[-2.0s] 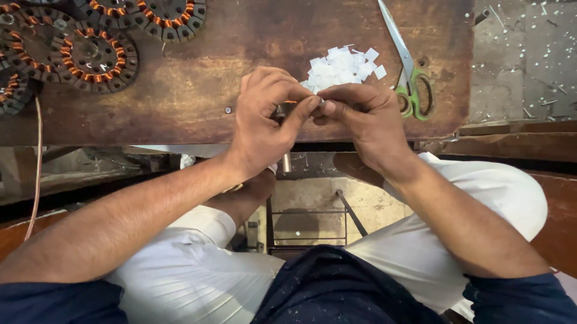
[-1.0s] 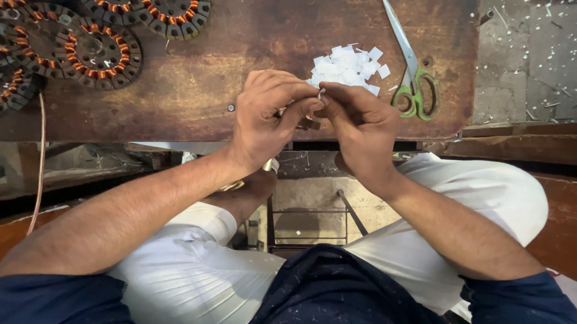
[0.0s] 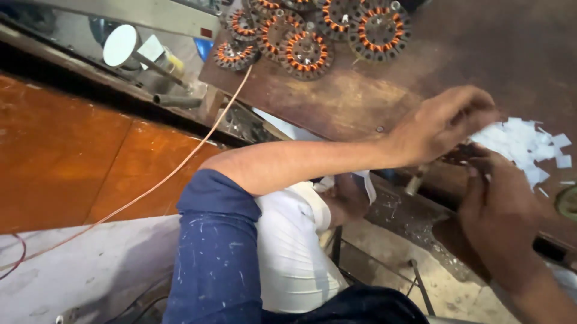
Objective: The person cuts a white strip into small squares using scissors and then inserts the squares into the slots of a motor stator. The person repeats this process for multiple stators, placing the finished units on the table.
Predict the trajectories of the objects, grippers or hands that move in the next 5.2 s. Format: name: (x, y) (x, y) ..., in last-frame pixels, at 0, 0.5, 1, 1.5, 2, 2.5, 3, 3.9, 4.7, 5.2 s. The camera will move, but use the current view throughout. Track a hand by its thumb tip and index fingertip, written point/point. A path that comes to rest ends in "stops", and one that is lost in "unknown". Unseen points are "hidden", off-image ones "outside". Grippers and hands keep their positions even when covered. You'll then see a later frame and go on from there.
copper-wound motor stator with shaft: (458, 155) (426, 152) (430, 156) (444, 155) (447, 157) (445, 157) (460, 157) (466, 146) (440, 161) (444, 157)
small white insulation square: (481, 160) (464, 172) (463, 168) (465, 160) (462, 160) (466, 162) hidden hidden hidden hidden
left hand: (486, 130)/(483, 108) (433, 158)/(458, 142) (444, 167)/(464, 147) (444, 160)/(461, 147) (445, 161)/(462, 149) (446, 162)/(470, 146) (454, 161)/(469, 142) (452, 155)/(467, 137) (442, 166)/(465, 146) (443, 163)/(463, 141)
right hand: (469, 162)/(475, 153) (471, 183)/(476, 179) (472, 178)/(472, 172) (464, 176)/(468, 164) (469, 173)/(466, 163) (462, 171)/(480, 165) (472, 177)/(480, 168) (467, 163)/(465, 154) (463, 173)/(461, 161) (462, 165)/(477, 160)

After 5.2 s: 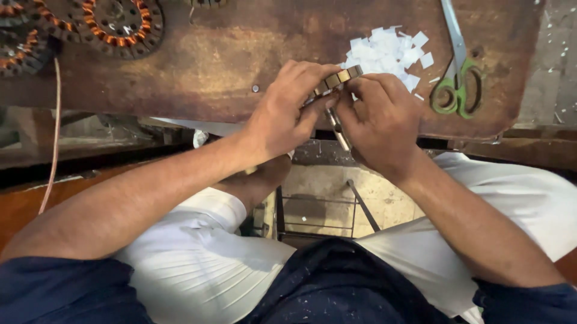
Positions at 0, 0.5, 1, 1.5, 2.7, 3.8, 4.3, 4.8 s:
copper-wound motor stator with shaft: (332, 85) (315, 61) (294, 41) stops
green-handled scissors: (458, 61) (458, 61) (442, 49) hidden (409, 61) (495, 7) (448, 28) (448, 28)
small white insulation square: hidden hidden hidden hidden (390, 44) hidden (388, 66) (399, 60)
left hand: (324, 104)/(332, 73) (335, 70)/(355, 42) (353, 71)/(363, 40) (329, 68)/(325, 35) (379, 47)/(391, 25) (386, 77)/(396, 62) (386, 71)/(391, 51) (384, 72)/(392, 59)
right hand: (341, 98)/(352, 89) (381, 80)/(375, 89) (417, 68)/(423, 46) unknown

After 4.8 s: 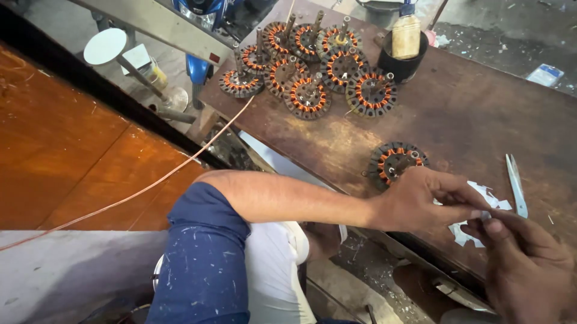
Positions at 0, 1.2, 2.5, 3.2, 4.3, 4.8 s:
copper-wound motor stator with shaft: (398, 165) (398, 165) (410, 197) (418, 215) stops
small white insulation square: (484, 216) (470, 212) (433, 228) (431, 226) (427, 234) (434, 230)
left hand: (473, 216)/(481, 212) (466, 217)/(474, 184) (402, 196)/(421, 178) (415, 221)/(431, 205) (417, 223)/(431, 213) (416, 221)/(433, 210)
right hand: (492, 222)/(486, 211) (471, 223)/(481, 210) (438, 237)/(440, 232) (438, 237)/(436, 231) (434, 237)/(437, 239) (437, 236)/(439, 236)

